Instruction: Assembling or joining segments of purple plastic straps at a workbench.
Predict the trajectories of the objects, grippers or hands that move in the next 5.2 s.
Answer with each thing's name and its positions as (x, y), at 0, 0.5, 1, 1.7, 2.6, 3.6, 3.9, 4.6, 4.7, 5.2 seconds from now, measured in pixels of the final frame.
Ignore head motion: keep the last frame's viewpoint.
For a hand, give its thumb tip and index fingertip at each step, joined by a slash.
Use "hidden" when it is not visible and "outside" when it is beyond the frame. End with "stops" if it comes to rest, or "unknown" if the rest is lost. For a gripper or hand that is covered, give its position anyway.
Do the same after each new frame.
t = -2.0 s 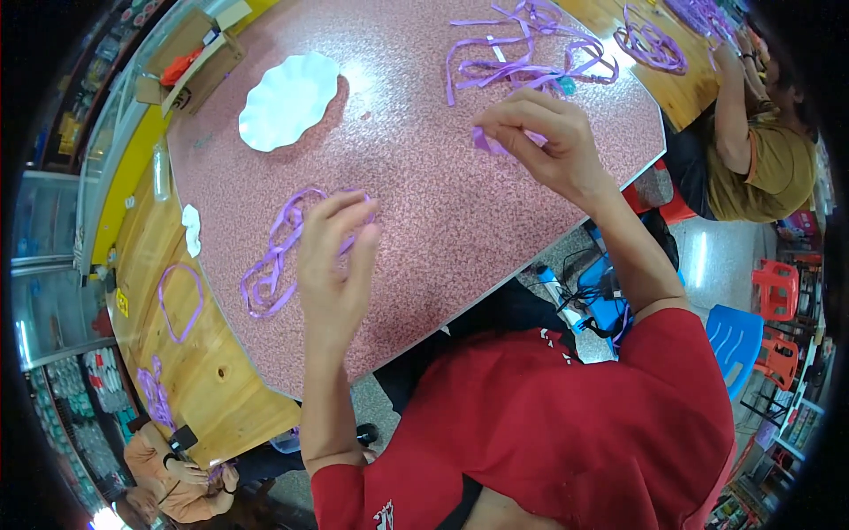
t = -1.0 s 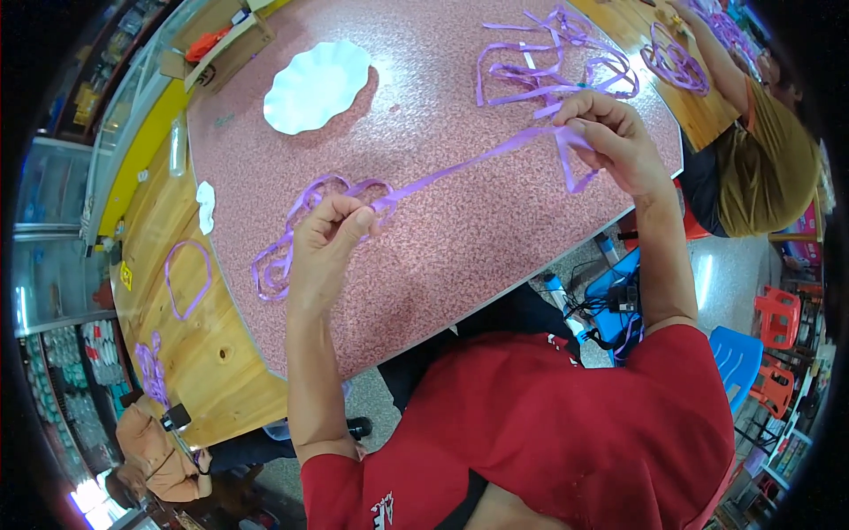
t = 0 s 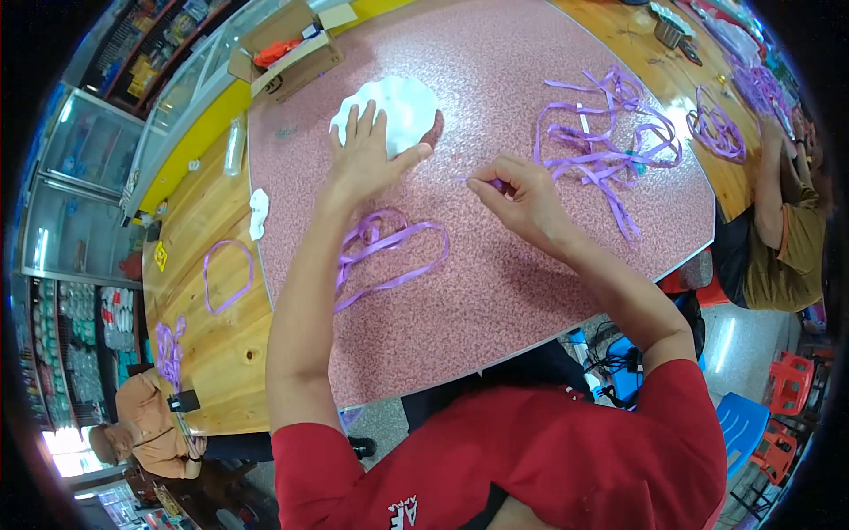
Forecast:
purple ribbon strap: (584, 172) (595, 178) (603, 210) (609, 220) (615, 217) (609, 218) (607, 221) (581, 235) stops
left hand: (423, 150)/(383, 114) (417, 174)/(401, 138) (454, 241)/(456, 209) (446, 245)/(447, 229) (434, 248)/(428, 244) (434, 262)/(430, 255) (427, 267)/(422, 265) (433, 268)/(432, 260) (439, 271)/(438, 262) (434, 266)/(433, 261)
right hand: (476, 186)/(478, 184) (473, 187)/(475, 186) (461, 218)/(458, 222) (458, 231)/(455, 236) (483, 224)/(487, 231) (455, 252)/(453, 250) (462, 249)/(460, 244) (444, 257)/(440, 266) (444, 258)/(441, 266) (433, 246)/(432, 254)

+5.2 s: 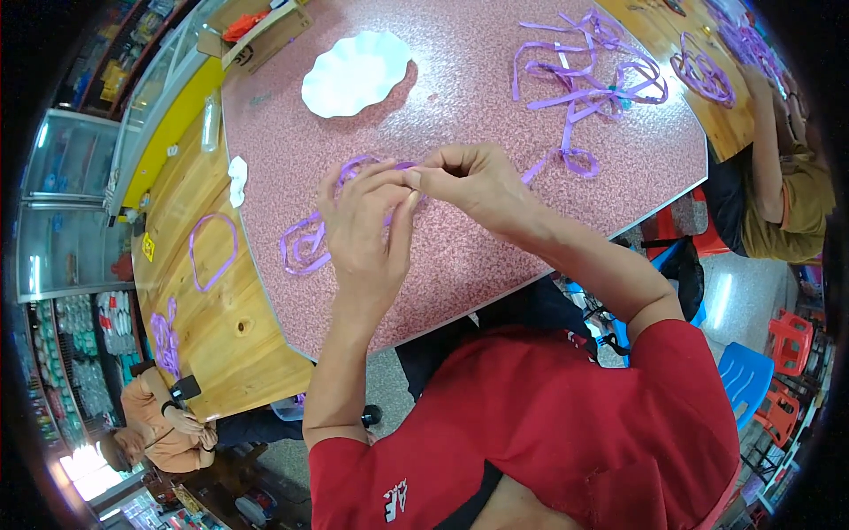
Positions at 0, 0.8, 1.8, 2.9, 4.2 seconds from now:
purple ribbon strap: (566, 158) (552, 161) (555, 161) (550, 164) (562, 165)
left hand: (414, 200)/(412, 193) (388, 184)/(393, 179) (396, 180)/(389, 169) (420, 186)/(413, 180) (435, 220)/(431, 214)
right hand: (411, 179)/(411, 190) (427, 194)/(415, 186) (415, 165)/(412, 176) (436, 186)/(430, 180) (456, 202)/(466, 193)

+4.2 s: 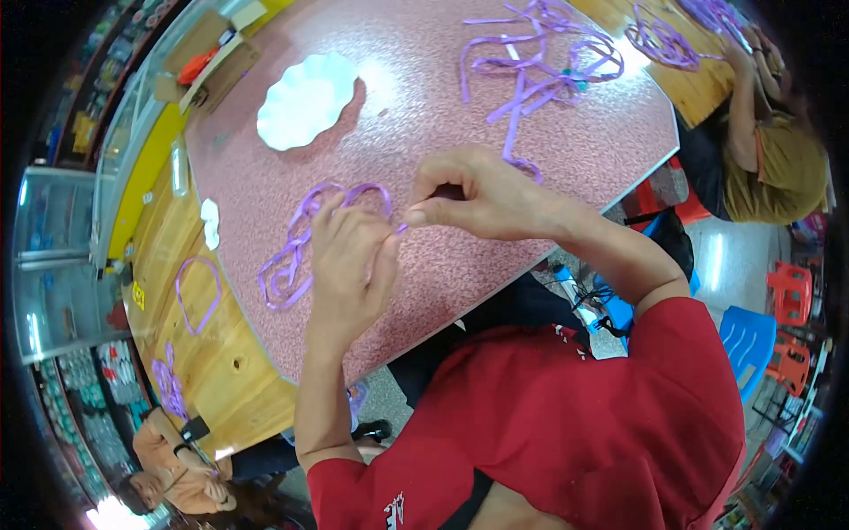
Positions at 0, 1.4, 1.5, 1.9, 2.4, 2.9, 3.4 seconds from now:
purple ribbon strap: (517, 163) (479, 181) (461, 193) (468, 189) (476, 192) stops
left hand: (396, 240)/(391, 235) (347, 251)/(350, 247) (376, 246)/(378, 240) (321, 246)/(329, 242) (343, 245)/(348, 242) (339, 247)/(349, 248) (358, 249)/(351, 234)
right hand: (414, 219)/(424, 208) (570, 86)/(578, 61) (466, 156)/(459, 116) (420, 215)/(427, 214) (361, 249)/(347, 230) (369, 245)/(356, 238) (376, 236)/(366, 230)

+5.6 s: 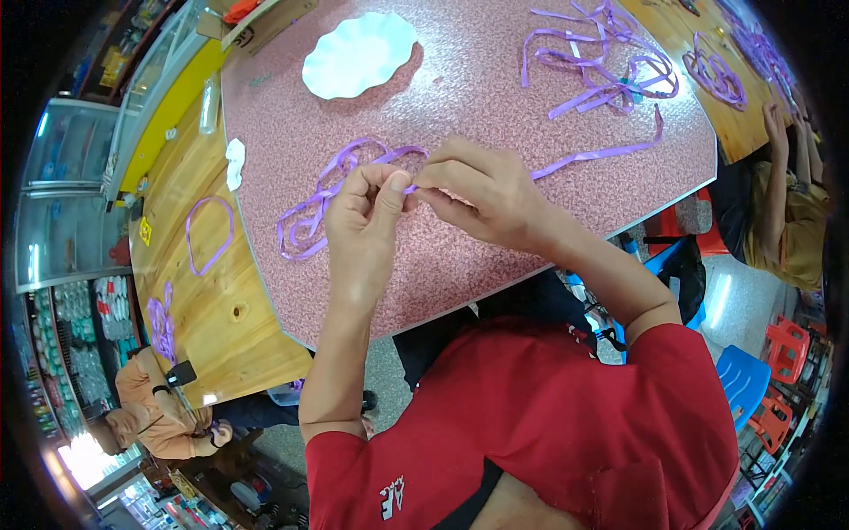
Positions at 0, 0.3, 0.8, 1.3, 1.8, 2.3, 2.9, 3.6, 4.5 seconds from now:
purple ribbon strap: (541, 172) (545, 172) (539, 176) (547, 172) (545, 174) (545, 171) (545, 175) (553, 171) (559, 168)
left hand: (402, 174)/(407, 180) (414, 181)/(411, 184) (413, 185)/(411, 181) (416, 189)/(421, 192) (408, 195)/(400, 193) (411, 188)/(408, 186) (415, 180)/(408, 174) (414, 183)/(410, 173) (422, 191)/(415, 182)
right hand: (430, 195)/(428, 182) (429, 189)/(431, 182) (425, 189)/(429, 185) (433, 206)/(433, 204) (429, 185)/(428, 179) (434, 187)/(431, 171) (430, 168)/(429, 177) (434, 173)/(426, 171) (440, 184)/(434, 180)

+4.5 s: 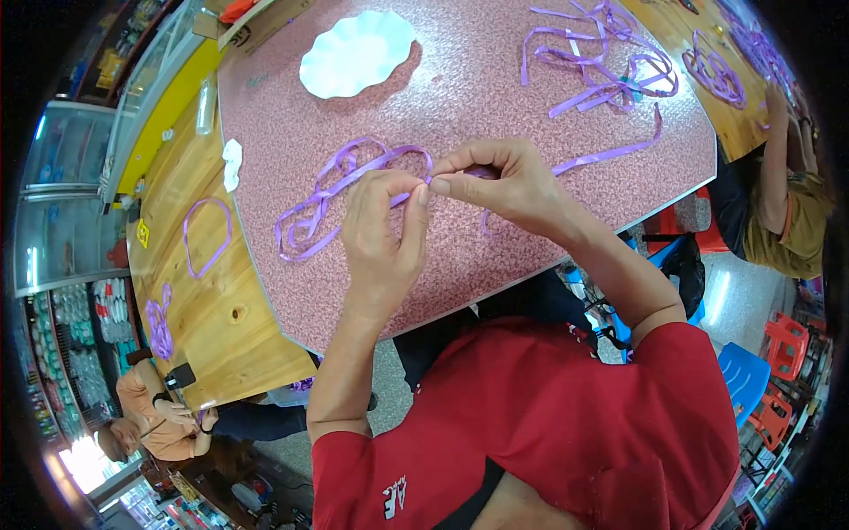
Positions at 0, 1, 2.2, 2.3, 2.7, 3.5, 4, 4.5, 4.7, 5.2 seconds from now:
purple ribbon strap: (560, 168) (569, 166) (534, 182) (529, 183) (521, 187) (505, 221) (461, 209) (449, 166) (404, 174) (431, 176)
left hand: (422, 191)/(414, 183) (428, 210)/(422, 196) (403, 217)/(410, 233) (391, 222)/(401, 242) (363, 241)/(371, 261) (468, 233)/(472, 223) (249, 240)/(258, 243) (203, 252)/(216, 259) (215, 242)/(214, 238) (375, 217)/(379, 206)
right hand: (440, 185)/(434, 180) (452, 192)/(458, 191) (428, 221)/(435, 217) (426, 221)/(435, 217) (429, 219)/(429, 212) (493, 229)/(486, 212) (520, 206)/(516, 197) (647, 143)/(646, 141) (647, 146)/(642, 143) (508, 213)/(509, 200)

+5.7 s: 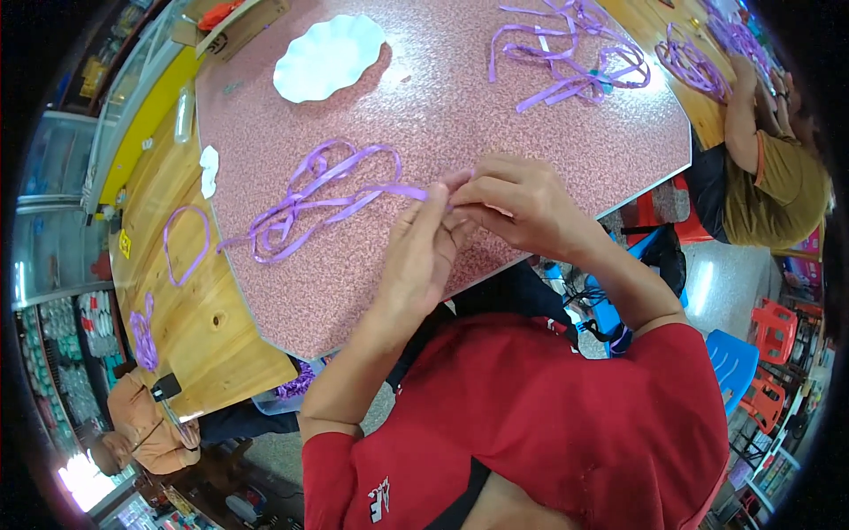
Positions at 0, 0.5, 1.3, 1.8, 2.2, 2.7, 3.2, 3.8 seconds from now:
purple ribbon strap: (378, 191) (376, 163) (429, 170) (431, 201) (431, 201) (424, 204) (433, 199) (438, 194)
left hand: (437, 187)/(471, 181) (317, 162)/(359, 141) (225, 190)/(246, 168) (403, 178)/(405, 177) (408, 184)/(405, 171) (398, 185)/(398, 164) (410, 187)/(405, 171) (421, 179)/(419, 163)
right hand: (471, 208)/(466, 194) (526, 150)/(517, 140) (661, 114)/(660, 102) (442, 171)/(418, 152) (418, 175)/(403, 163) (433, 166)/(415, 139) (431, 172)/(409, 154) (443, 162)/(426, 151)

